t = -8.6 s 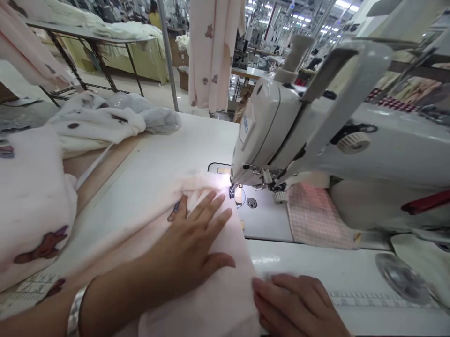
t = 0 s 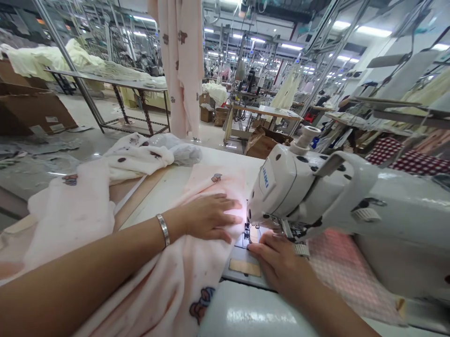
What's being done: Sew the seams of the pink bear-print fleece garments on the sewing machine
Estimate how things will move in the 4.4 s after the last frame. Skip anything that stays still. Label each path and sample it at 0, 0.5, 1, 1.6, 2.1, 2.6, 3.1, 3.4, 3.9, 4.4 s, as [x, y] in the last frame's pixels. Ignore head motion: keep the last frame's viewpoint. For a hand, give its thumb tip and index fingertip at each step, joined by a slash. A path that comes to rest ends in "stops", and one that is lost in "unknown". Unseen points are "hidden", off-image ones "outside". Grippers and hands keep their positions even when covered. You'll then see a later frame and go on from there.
pink bear-print fleece garment: [186, 253] [149, 295] hidden hidden hidden hidden [162, 307] [154, 330] [162, 308] [165, 308]
left hand: [236, 228]/[241, 221] [220, 271]/[222, 266] unknown

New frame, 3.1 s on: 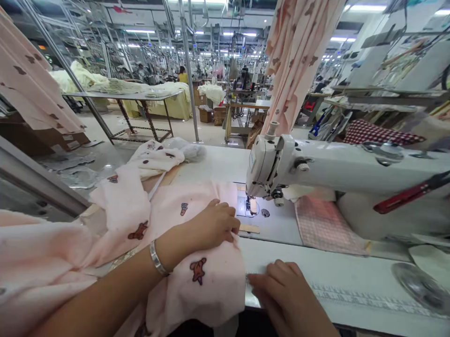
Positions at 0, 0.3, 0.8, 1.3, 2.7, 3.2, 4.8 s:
pink bear-print fleece garment: [193, 248] [192, 253] [194, 248] [196, 246] [202, 230] [204, 223] [213, 219]
left hand: [231, 237]/[233, 234] [225, 226]/[225, 233] [240, 223]/[246, 228] [240, 220]/[239, 229] [244, 226]/[250, 215] [248, 228]/[251, 210] [228, 220]/[234, 212]
right hand: [260, 287]/[252, 287] [243, 294]/[229, 281] [261, 303]/[239, 289] [248, 290]/[241, 295] [263, 243]/[251, 249] [261, 245]/[252, 243] [172, 250]/[156, 236]

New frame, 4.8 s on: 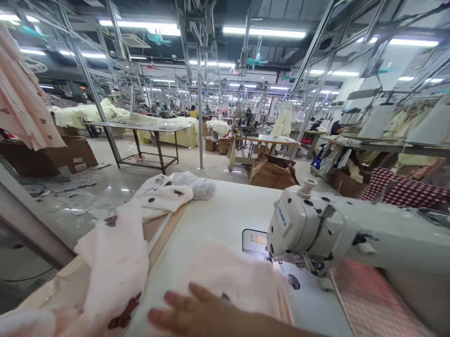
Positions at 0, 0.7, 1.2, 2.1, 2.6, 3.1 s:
pink bear-print fleece garment: [225, 286] [186, 303] [195, 300] [190, 280] [201, 268] [227, 326]
left hand: [245, 290]/[252, 276] [244, 327]/[252, 317] [245, 299]/[253, 298] [272, 316]/[276, 289] [270, 284]/[266, 285] outside
right hand: outside/[152, 327] [302, 324]/[285, 312] [289, 302]/[293, 315] unknown

